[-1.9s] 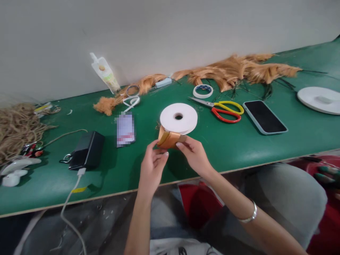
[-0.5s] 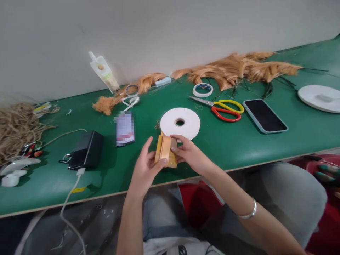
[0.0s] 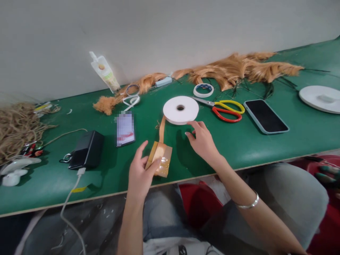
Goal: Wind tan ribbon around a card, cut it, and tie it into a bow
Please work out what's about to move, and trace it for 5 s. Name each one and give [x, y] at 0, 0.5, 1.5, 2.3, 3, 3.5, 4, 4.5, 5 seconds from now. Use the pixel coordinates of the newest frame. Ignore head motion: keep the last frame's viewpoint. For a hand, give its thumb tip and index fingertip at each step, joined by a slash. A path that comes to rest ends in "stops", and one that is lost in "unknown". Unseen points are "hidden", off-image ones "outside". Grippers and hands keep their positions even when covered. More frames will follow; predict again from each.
brown cardboard card: [160, 159] [160, 159] [158, 153] [135, 154] [127, 150] [118, 146] [120, 149] [123, 150] [121, 155]
tan satin ribbon: [158, 152] [161, 156] [156, 149] [134, 148] [123, 144] [116, 142] [117, 144] [120, 146] [118, 150]
red and yellow scissors: [220, 108] [220, 108] [220, 108] [225, 104] [182, 151] [181, 161] [169, 160] [166, 159] [166, 159]
left hand: [162, 156]/[146, 141] [160, 159]/[151, 145] [158, 155]/[145, 142] [134, 153]/[128, 143] [123, 149]/[122, 140] [115, 148]/[116, 138] [117, 151]/[119, 142] [120, 152]/[120, 143] [118, 154]/[115, 145]
right hand: [187, 134]/[183, 128] [175, 160]/[163, 162] [194, 128]/[192, 123] [230, 107]/[225, 98] [177, 158]/[179, 159] [179, 161]/[169, 169] [161, 151]/[159, 169] [155, 153]/[152, 163] [155, 157]/[160, 168]

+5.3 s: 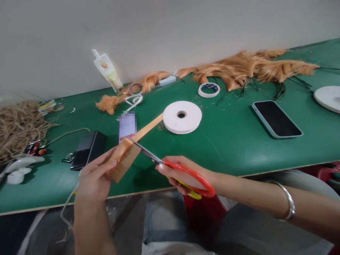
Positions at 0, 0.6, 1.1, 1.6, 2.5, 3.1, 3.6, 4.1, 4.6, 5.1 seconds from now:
brown cardboard card: [123, 159] [123, 161] [122, 164] [153, 166] [178, 145] [180, 143] [181, 142] [188, 140] [193, 135] [189, 138]
tan satin ribbon: [120, 154] [120, 155] [118, 158] [151, 163] [178, 142] [180, 141] [180, 141] [182, 140] [193, 135] [189, 138]
red and yellow scissors: [173, 170] [175, 171] [192, 151] [197, 116] [198, 110] stops
left hand: [119, 158]/[117, 148] [120, 159]/[116, 148] [118, 164]/[111, 150] [143, 170]/[142, 153] [168, 153]/[174, 142] [174, 154]/[165, 136] [171, 148]/[162, 137] [145, 153]/[140, 136] [167, 151]/[158, 135] [174, 149]/[165, 128]
right hand: [158, 166]/[167, 175] [159, 172]/[168, 175] [191, 155]/[184, 148] [197, 121]/[188, 113] [177, 149]/[179, 131] [182, 147]/[182, 130] [183, 143]/[185, 134] [190, 144]/[186, 135] [196, 142]/[191, 130] [195, 146]/[189, 133]

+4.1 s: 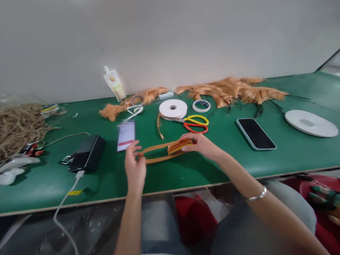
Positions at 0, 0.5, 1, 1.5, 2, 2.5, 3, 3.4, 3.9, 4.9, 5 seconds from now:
brown cardboard card: [180, 147] [185, 142] [181, 145] [184, 150] [196, 139] [197, 143] [210, 139] [201, 145] [213, 137] [203, 145] [202, 148]
tan satin ribbon: [175, 147] [185, 142] [181, 144] [178, 148] [194, 139] [191, 142] [207, 139] [199, 145] [209, 137] [200, 146] [199, 146]
left hand: [141, 157]/[138, 142] [161, 155]/[155, 141] [168, 153]/[161, 135] [152, 151]/[152, 138] [135, 150]/[127, 136] [142, 148]/[136, 136] [123, 152]/[117, 136] [190, 153]/[191, 142] [119, 150]/[121, 139] [190, 152]/[193, 142] [177, 149]/[181, 138]
right hand: [181, 150]/[179, 142] [187, 148]/[183, 138] [185, 151]/[181, 140] [188, 155]/[182, 143] [201, 144]/[194, 131] [201, 149]/[193, 135] [215, 143]/[206, 129] [203, 155]/[192, 140] [216, 142]/[209, 129] [204, 155]/[194, 140] [205, 154]/[196, 139]

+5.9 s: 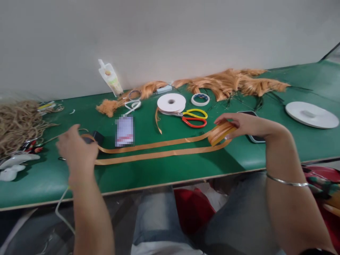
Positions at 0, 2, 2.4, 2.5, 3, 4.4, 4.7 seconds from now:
brown cardboard card: [222, 134] [221, 141] [213, 146] [214, 145] [213, 146] [210, 147] [210, 147]
tan satin ribbon: [218, 134] [218, 140] [209, 145] [209, 145] [209, 143] [208, 147] [212, 143]
left hand: [89, 141]/[74, 126] [106, 136]/[88, 118] [195, 149]/[201, 132] [188, 142]/[195, 132] [147, 127]/[140, 108] [191, 142]/[199, 130] [114, 127]/[113, 123]
right hand: [224, 137]/[216, 125] [223, 144]/[211, 128] [216, 149]/[202, 131] [216, 149]/[202, 132] [215, 149]/[201, 129] [214, 152]/[196, 128] unknown

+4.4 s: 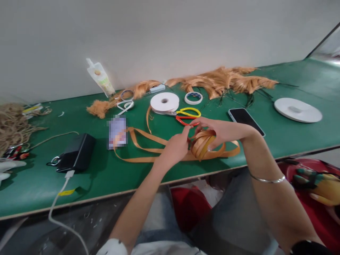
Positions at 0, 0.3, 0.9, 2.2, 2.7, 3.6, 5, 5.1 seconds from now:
brown cardboard card: [203, 145] [203, 145] [202, 145] [213, 130] [199, 137] [222, 113] [195, 125] [192, 125]
tan satin ribbon: [201, 145] [205, 140] [200, 143] [210, 129] [198, 134] [218, 114] [194, 125] [190, 124]
left hand: [184, 141]/[193, 129] [104, 128]/[104, 124] [157, 126]/[161, 125] [85, 127]/[86, 116] [197, 139]/[192, 118] unknown

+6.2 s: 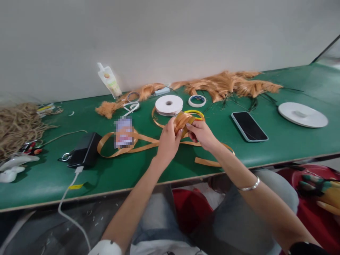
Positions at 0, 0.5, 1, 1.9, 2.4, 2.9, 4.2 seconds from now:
brown cardboard card: [185, 124] [183, 122] [182, 136] [185, 126] [185, 124] [186, 121] [186, 126]
tan satin ribbon: [181, 122] [180, 121] [178, 134] [179, 128] [179, 126] [178, 120] [176, 136]
left hand: [181, 130]/[176, 118] [182, 126]/[175, 115] [177, 123]/[182, 118] [186, 137]/[184, 118] [191, 137]/[187, 119] [182, 134]/[184, 120] [177, 121]/[176, 126]
right hand: [184, 124]/[190, 132] [184, 125]/[187, 132] [181, 130]/[187, 137] [187, 122]/[191, 125] [186, 122]/[189, 124] [188, 118]/[188, 122] [190, 118]/[197, 127]

